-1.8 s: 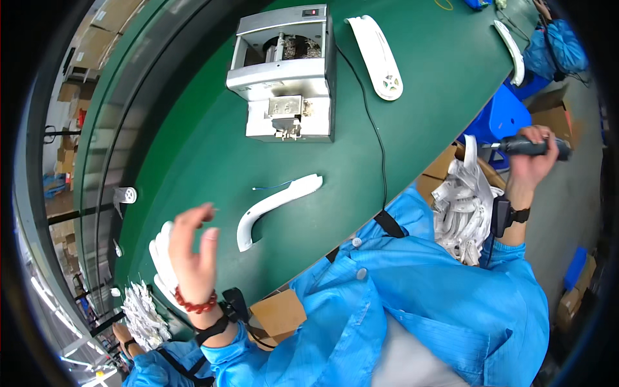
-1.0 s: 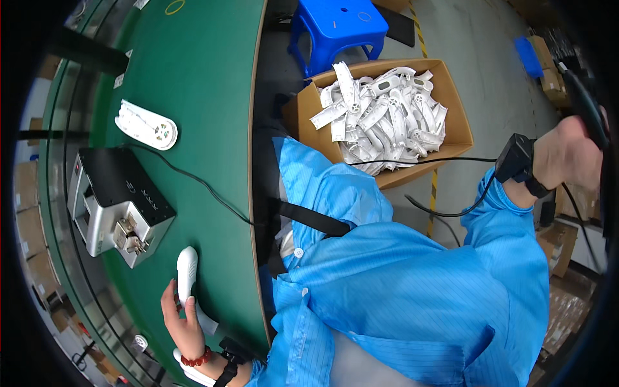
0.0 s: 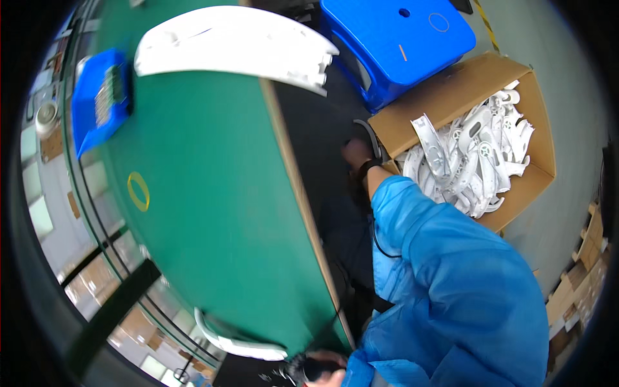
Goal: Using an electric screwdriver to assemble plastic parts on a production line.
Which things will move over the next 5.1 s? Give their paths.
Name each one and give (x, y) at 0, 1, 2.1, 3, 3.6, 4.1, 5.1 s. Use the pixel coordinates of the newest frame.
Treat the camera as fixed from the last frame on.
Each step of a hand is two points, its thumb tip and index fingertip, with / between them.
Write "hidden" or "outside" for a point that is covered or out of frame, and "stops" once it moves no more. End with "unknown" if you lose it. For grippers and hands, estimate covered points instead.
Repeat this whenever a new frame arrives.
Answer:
black electric screwdriver: (314, 369) (308, 332) outside outside outside outside outside
white curved shell with round end: (260, 381) (260, 381) (260, 381) (208, 334) (264, 360) (252, 378) hidden
left hand: (338, 365)/(331, 360) (319, 316)/(306, 297) outside outside/(292, 386) outside outside outside
right hand: (348, 144)/(350, 145) (339, 104)/(339, 101) (448, 173)/(429, 157) (221, 337)/(204, 329) (267, 370)/(254, 369) (263, 384)/(248, 385) outside

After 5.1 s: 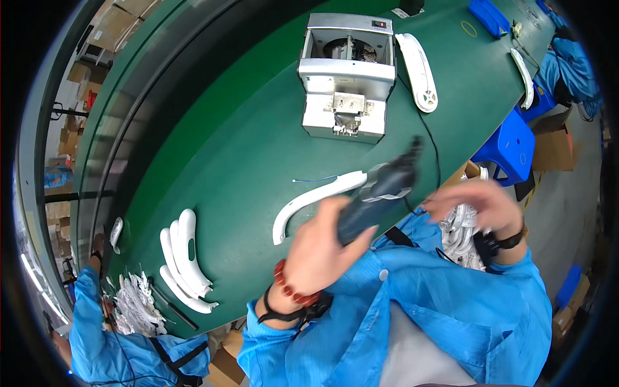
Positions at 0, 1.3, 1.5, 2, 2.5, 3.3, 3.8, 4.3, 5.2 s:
black electric screwdriver: (375, 198) (392, 58) (393, 55) (368, 62) (355, 158) (362, 149) (360, 149) (356, 155) (358, 156)
white curved shell with blue wire: (311, 197) (311, 225) (309, 223) (317, 217) (322, 213) (325, 214) (326, 212) stops
left hand: (370, 234)/(348, 204) (320, 242)/(295, 210) (317, 240)/(293, 208) (325, 231)/(305, 202) (327, 227)/(309, 201) stops
right hand: (472, 217)/(444, 184) (360, 65)/(353, 56) (350, 63)/(365, 51) (336, 67)/(345, 69) (334, 187)/(337, 158) (337, 175)/(341, 152) (338, 174)/(345, 152) (335, 172)/(346, 155) (338, 180)/(345, 157)

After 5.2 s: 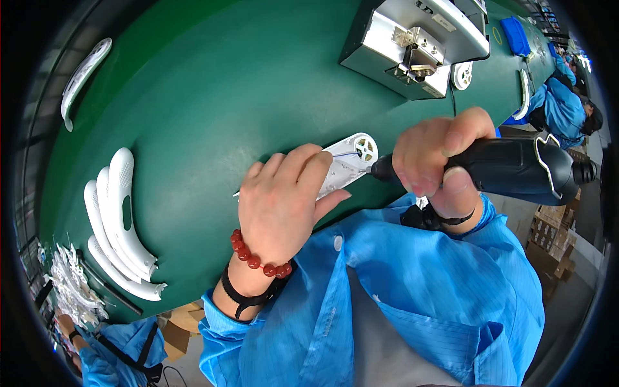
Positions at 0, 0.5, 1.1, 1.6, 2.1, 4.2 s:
black electric screwdriver: (488, 166) (442, 123) (382, 140) (382, 158) (443, 214) (318, 288)
white curved shell with blue wire: (329, 170) (320, 177) (328, 206) stops
left hand: (335, 195)/(322, 160) (324, 198)/(313, 170) (364, 228)/(377, 199) (457, 214)/(550, 185) (562, 236)/(591, 250) (332, 314)/(285, 310)
right hand: (443, 180)/(452, 146) (373, 141)/(385, 140) (344, 176)/(356, 151) (350, 192)/(360, 135) (354, 208)/(371, 193) (294, 160)/(283, 147)

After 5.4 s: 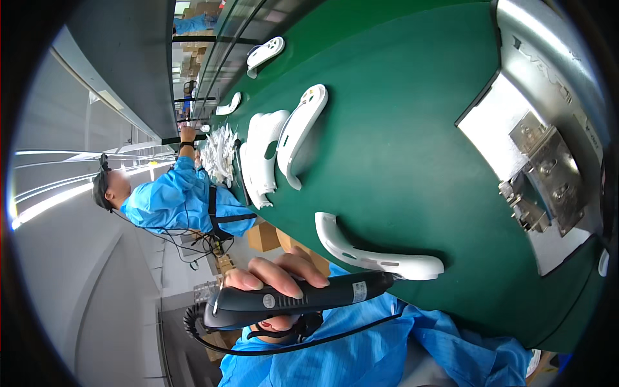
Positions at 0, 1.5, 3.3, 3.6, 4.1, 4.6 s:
black electric screwdriver: (295, 298) outside (293, 338) (315, 341) (338, 352) (323, 351)
white curved shell with blue wire: (372, 259) (372, 259) (396, 232) (398, 232) stops
left hand: (277, 330)/(248, 287) (398, 316)/(403, 311) (395, 239)/(392, 232) stops
right hand: (370, 178)/(364, 167) outside (305, 329)/(374, 317) (329, 381)/(383, 357) outside/(403, 355) (339, 379)/(389, 357)

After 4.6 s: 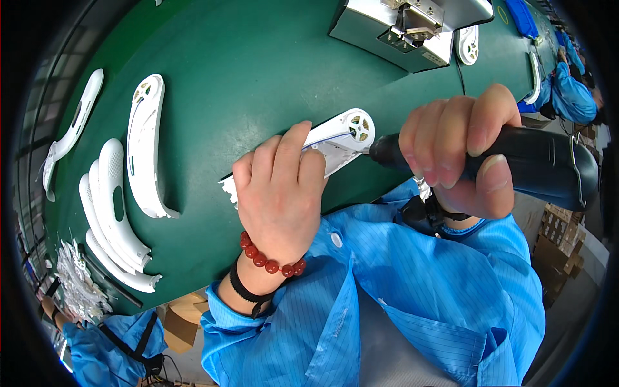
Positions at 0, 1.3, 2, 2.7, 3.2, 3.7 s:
black electric screwdriver: (486, 161) (519, 132) (414, 87) stops
white curved shell with blue wire: (321, 149) (311, 150) (296, 159) stops
white curved shell with blue wire: (60, 92) (60, 92) (60, 92) outside hidden (465, 152)
white curved cover with oval slot: (82, 112) (82, 112) (126, 31) (68, 94) hidden (548, 192)
white curved shell with blue wire: (49, 171) (49, 171) (49, 171) (73, 93) hidden (471, 160)
left hand: (314, 170)/(311, 160) (315, 174)/(311, 155) (133, 58)/(126, 39) (86, 113)/(68, 103) unknown
right hand: (502, 174)/(481, 135) (538, 142)/(504, 109) (452, 106)/(445, 104) outside unknown

